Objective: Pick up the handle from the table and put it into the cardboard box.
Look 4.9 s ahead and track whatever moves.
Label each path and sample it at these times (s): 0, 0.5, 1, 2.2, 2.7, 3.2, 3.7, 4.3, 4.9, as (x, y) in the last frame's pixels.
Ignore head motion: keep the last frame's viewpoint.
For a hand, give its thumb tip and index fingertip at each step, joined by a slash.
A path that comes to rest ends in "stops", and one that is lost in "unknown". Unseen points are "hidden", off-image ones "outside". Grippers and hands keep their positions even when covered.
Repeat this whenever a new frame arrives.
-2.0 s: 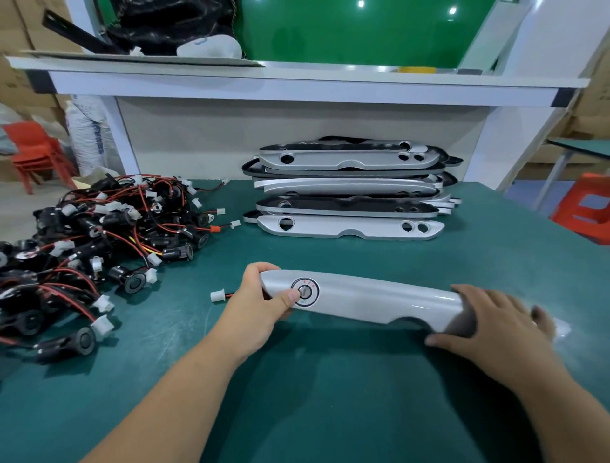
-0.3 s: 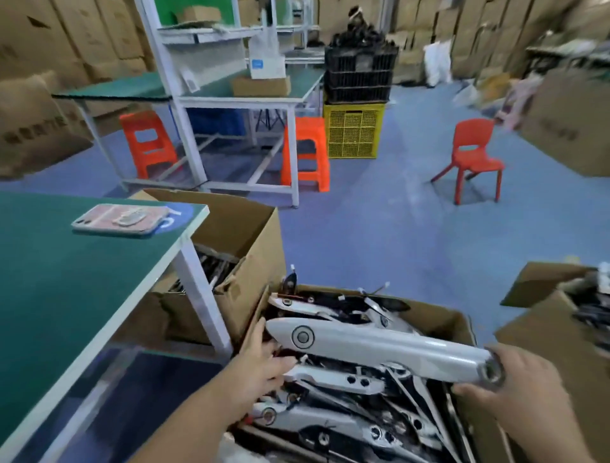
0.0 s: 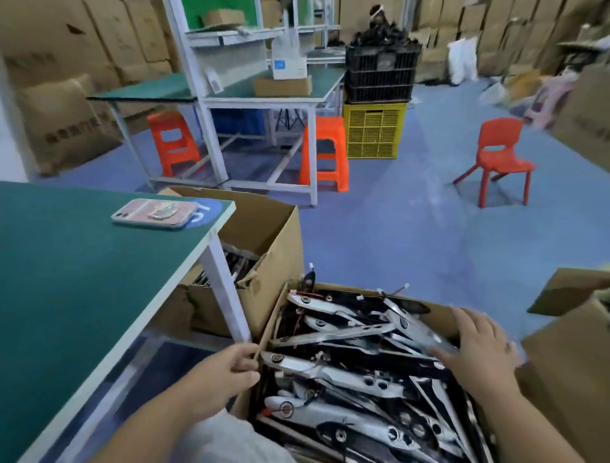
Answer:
left hand: (258, 374)/(260, 346) outside unknown
right hand: (425, 341)/(450, 301) (142, 315)/(120, 298) outside outside outside outside outside outside unknown

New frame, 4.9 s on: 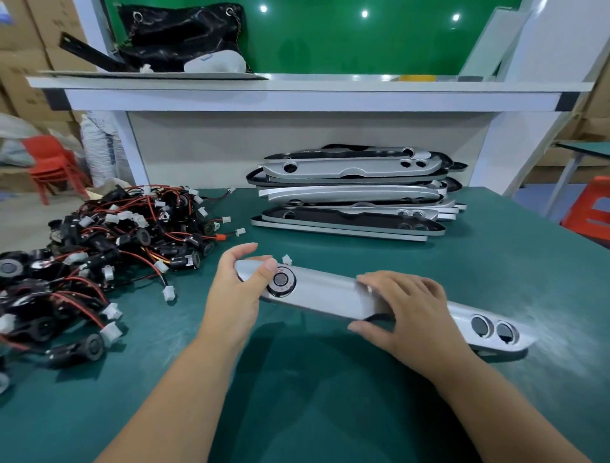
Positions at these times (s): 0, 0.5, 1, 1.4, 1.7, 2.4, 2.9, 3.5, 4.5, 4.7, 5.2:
silver handle: (376, 300) (388, 299) (398, 297) (406, 300) (411, 304) (420, 306) (422, 308) (424, 308) (424, 307) (426, 308) (431, 308)
black lock switch with wires: (281, 280) (294, 282) (306, 282) (315, 290) (317, 297) (316, 301) (317, 303) (320, 302) (321, 303) (322, 304) (326, 306)
left hand: (275, 259)/(262, 245) (269, 261)/(273, 244) (298, 278)/(286, 243) (314, 283)/(294, 246) (306, 286)/(298, 260) (308, 292)/(299, 286) (308, 296)/(301, 289) (312, 294)/(303, 286) (310, 296)/(303, 287) (310, 297)/(305, 291) (316, 287)/(311, 290)
right hand: (348, 321)/(355, 281) (280, 294)/(284, 261) (299, 301)/(295, 253) (315, 302)/(298, 268) (326, 291)/(335, 271) (319, 293)/(337, 279) (312, 304)/(336, 283) (316, 298)/(339, 282) (309, 306)/(341, 287) (309, 305)/(340, 285) (325, 283)/(347, 289)

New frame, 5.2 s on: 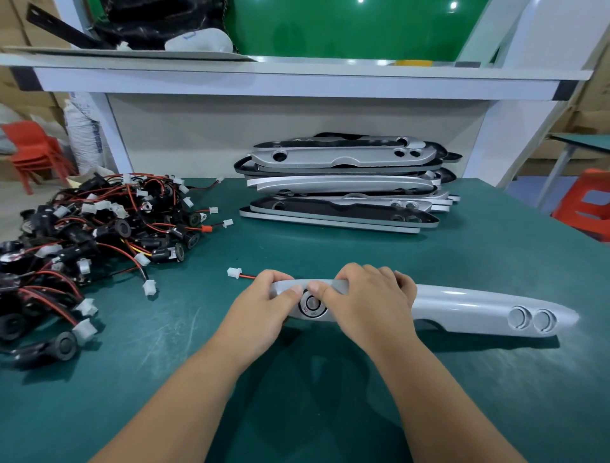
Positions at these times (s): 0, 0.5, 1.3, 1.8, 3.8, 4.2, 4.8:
silver handle: (422, 305) (421, 306) (416, 303) (413, 303) hidden hidden outside
black lock switch with wires: (313, 303) (312, 297) (305, 294) (304, 292) hidden hidden outside
left hand: (303, 282)/(298, 285) (302, 293)/(292, 283) (293, 285)/(286, 275) (283, 275)/(286, 276) unknown
right hand: (312, 278)/(336, 284) (300, 311)/(329, 278) (289, 313)/(328, 279) (290, 301)/(322, 276) unknown

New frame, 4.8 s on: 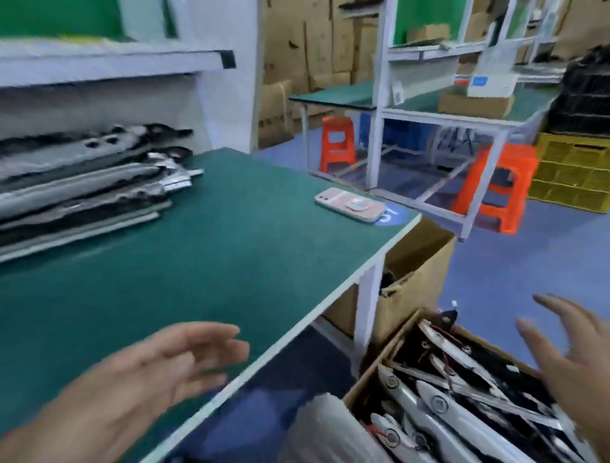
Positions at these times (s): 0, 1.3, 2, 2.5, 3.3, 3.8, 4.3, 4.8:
silver handle: (67, 221) (32, 230) outside (22, 310) (36, 311) (34, 309) (51, 297) (28, 317)
left hand: (186, 389)/(224, 336) outside outside outside outside outside outside outside
right hand: (508, 316)/(524, 298) (26, 223)/(35, 222) (13, 372)/(45, 296) (67, 326)/(89, 268) (64, 327)/(89, 272) (60, 326)/(89, 272) (67, 319)/(98, 269) (69, 342)/(82, 286)

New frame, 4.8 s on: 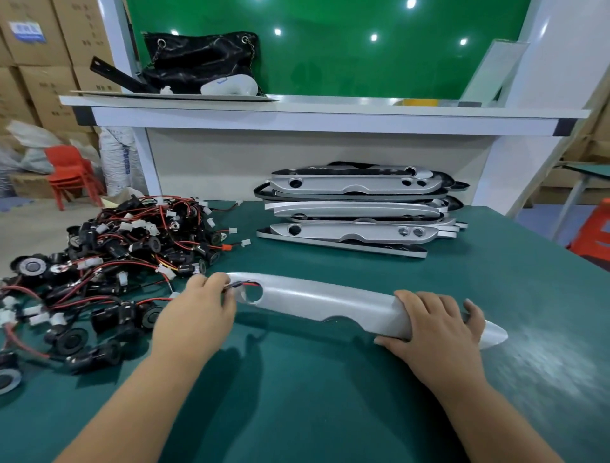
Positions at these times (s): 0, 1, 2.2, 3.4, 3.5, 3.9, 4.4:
silver handle: (357, 305) (361, 304) (365, 294) (388, 314) stops
black lock switch with wires: (219, 289) (254, 287) (281, 273) (294, 300) stops
left hand: (230, 283)/(223, 275) (242, 281)/(216, 266) (274, 269)/(272, 257) (291, 298)/(275, 286) (292, 297)/(274, 287) (291, 295)/(275, 288) (277, 281)/(274, 290)
right hand: (375, 342)/(397, 302) (382, 337)/(403, 295) (267, 282)/(294, 266) (291, 293)/(307, 287) (291, 292)/(309, 287) (285, 311)/(307, 289) (287, 305)/(311, 293)

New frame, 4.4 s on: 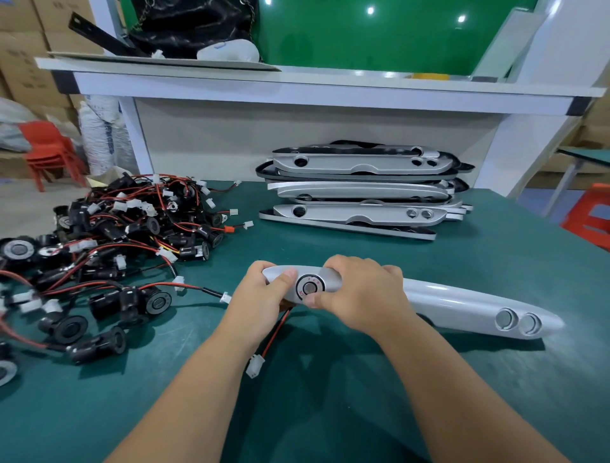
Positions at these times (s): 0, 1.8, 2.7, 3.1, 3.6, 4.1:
silver handle: (346, 227) (346, 227) (346, 227) (346, 227) (355, 226) (363, 297)
black lock switch with wires: (310, 287) outside hidden hidden hidden hidden
left hand: (294, 264)/(288, 273) outside (282, 284)/(296, 273) (262, 286)/(270, 269) (265, 283)/(270, 266) (221, 252)/(230, 243)

